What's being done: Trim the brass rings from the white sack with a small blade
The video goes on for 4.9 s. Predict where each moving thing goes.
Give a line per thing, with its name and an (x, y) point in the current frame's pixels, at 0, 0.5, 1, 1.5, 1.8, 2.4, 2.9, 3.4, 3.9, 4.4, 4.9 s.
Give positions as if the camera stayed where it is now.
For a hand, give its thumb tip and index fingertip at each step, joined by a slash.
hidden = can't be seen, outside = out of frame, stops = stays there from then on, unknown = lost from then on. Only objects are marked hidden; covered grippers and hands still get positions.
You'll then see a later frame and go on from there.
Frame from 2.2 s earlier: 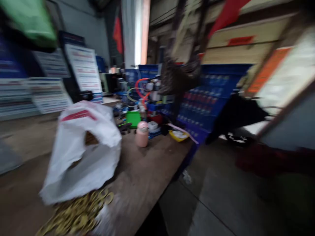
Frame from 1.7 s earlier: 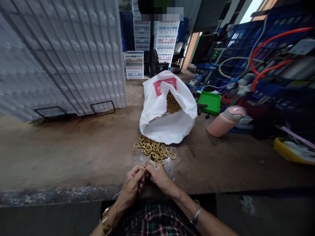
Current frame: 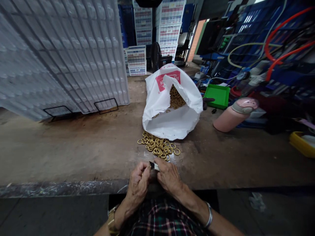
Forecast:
small blade with white handle: (155, 167) (154, 170) (177, 153) (180, 152) (183, 158) (162, 164) (162, 167) (162, 168) (162, 168) (162, 167) (152, 177)
handful of brass rings: hidden hidden (147, 185) (147, 183) (146, 186) (140, 177) hidden hidden hidden hidden hidden
brass ring: hidden hidden hidden hidden (179, 155) (151, 169) (152, 173) (153, 171) (152, 172) (151, 172) (148, 171)
left hand: (150, 165)/(150, 173) (151, 166)/(149, 174) (154, 167)/(156, 177) (151, 167)/(149, 171) (152, 171)/(149, 171) (149, 169)/(147, 170) (154, 177)/(153, 174) (155, 173)/(153, 178) (151, 172)/(151, 178) (148, 172)/(148, 178) (145, 172)/(147, 176)
right hand: (163, 172)/(154, 167) (162, 173)/(154, 167) (180, 155)/(179, 148) (182, 154)/(180, 152) (179, 157)/(177, 155) (154, 165)/(151, 166) (152, 166)/(153, 171) (154, 169)/(153, 172) (153, 168)/(152, 172) (154, 167)/(152, 169) (155, 179)/(149, 178)

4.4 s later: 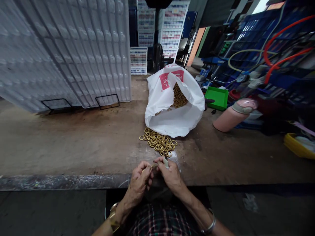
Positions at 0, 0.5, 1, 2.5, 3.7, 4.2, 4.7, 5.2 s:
small blade with white handle: (165, 162) (154, 172) (154, 172) (159, 149) (156, 154) (155, 155) (151, 163) (157, 155)
handful of brass rings: hidden hidden hidden (135, 173) (138, 165) (139, 170) (139, 175) (139, 180)
brass ring: hidden hidden hidden (154, 150) (146, 158) (146, 159) (146, 160) (145, 162)
left hand: (151, 165)/(151, 172) (149, 165)/(150, 170) (151, 168)/(149, 175) (139, 157)/(139, 163) (148, 158)/(149, 160) (146, 158)/(147, 164) (145, 157)/(145, 163) (143, 162)/(143, 168)
right hand: (157, 162)/(154, 163) (158, 173)/(152, 173) (158, 175)/(150, 172) (160, 150)/(158, 149) (148, 153)/(150, 160) (148, 154)/(149, 161) (153, 165)/(148, 165) (160, 160)/(155, 154)

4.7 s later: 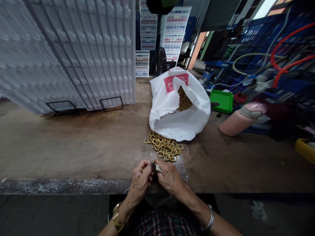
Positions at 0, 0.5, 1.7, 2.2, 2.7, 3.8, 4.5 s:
small blade with white handle: (157, 168) (162, 160) (158, 157) (160, 156) (161, 161) (156, 167) (160, 153)
handful of brass rings: (146, 181) (147, 187) (144, 179) (144, 174) (144, 169) hidden (146, 183)
brass ring: hidden hidden hidden (157, 160) (153, 161) (151, 163) (151, 165)
left hand: (153, 162)/(151, 168) (151, 168)/(149, 174) (148, 162)/(147, 165) (151, 162)/(149, 162) (153, 161)/(154, 165) (150, 163)/(151, 167) (150, 165)/(149, 173)
right hand: (160, 171)/(154, 170) (167, 165)/(160, 158) (161, 159)/(158, 155) (163, 159)/(158, 156) (154, 158)/(157, 164) (159, 170)/(154, 169) (166, 158)/(161, 155)

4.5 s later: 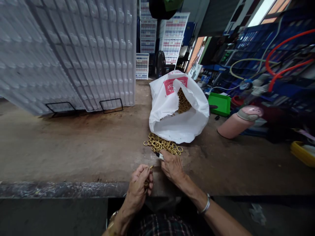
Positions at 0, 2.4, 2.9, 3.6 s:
small blade with white handle: (160, 155) (156, 159) (160, 159) (154, 168)
handful of brass rings: (146, 186) hidden hidden (139, 172)
left hand: (150, 168)/(149, 176) (151, 163)/(151, 170) stops
right hand: (166, 161)/(161, 158) (151, 163)/(150, 164) (153, 160)/(151, 164) (159, 171)/(153, 170)

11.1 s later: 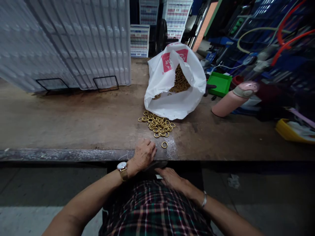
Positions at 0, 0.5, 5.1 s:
right hand: (165, 180)/(154, 171) (160, 179)/(157, 178) unknown

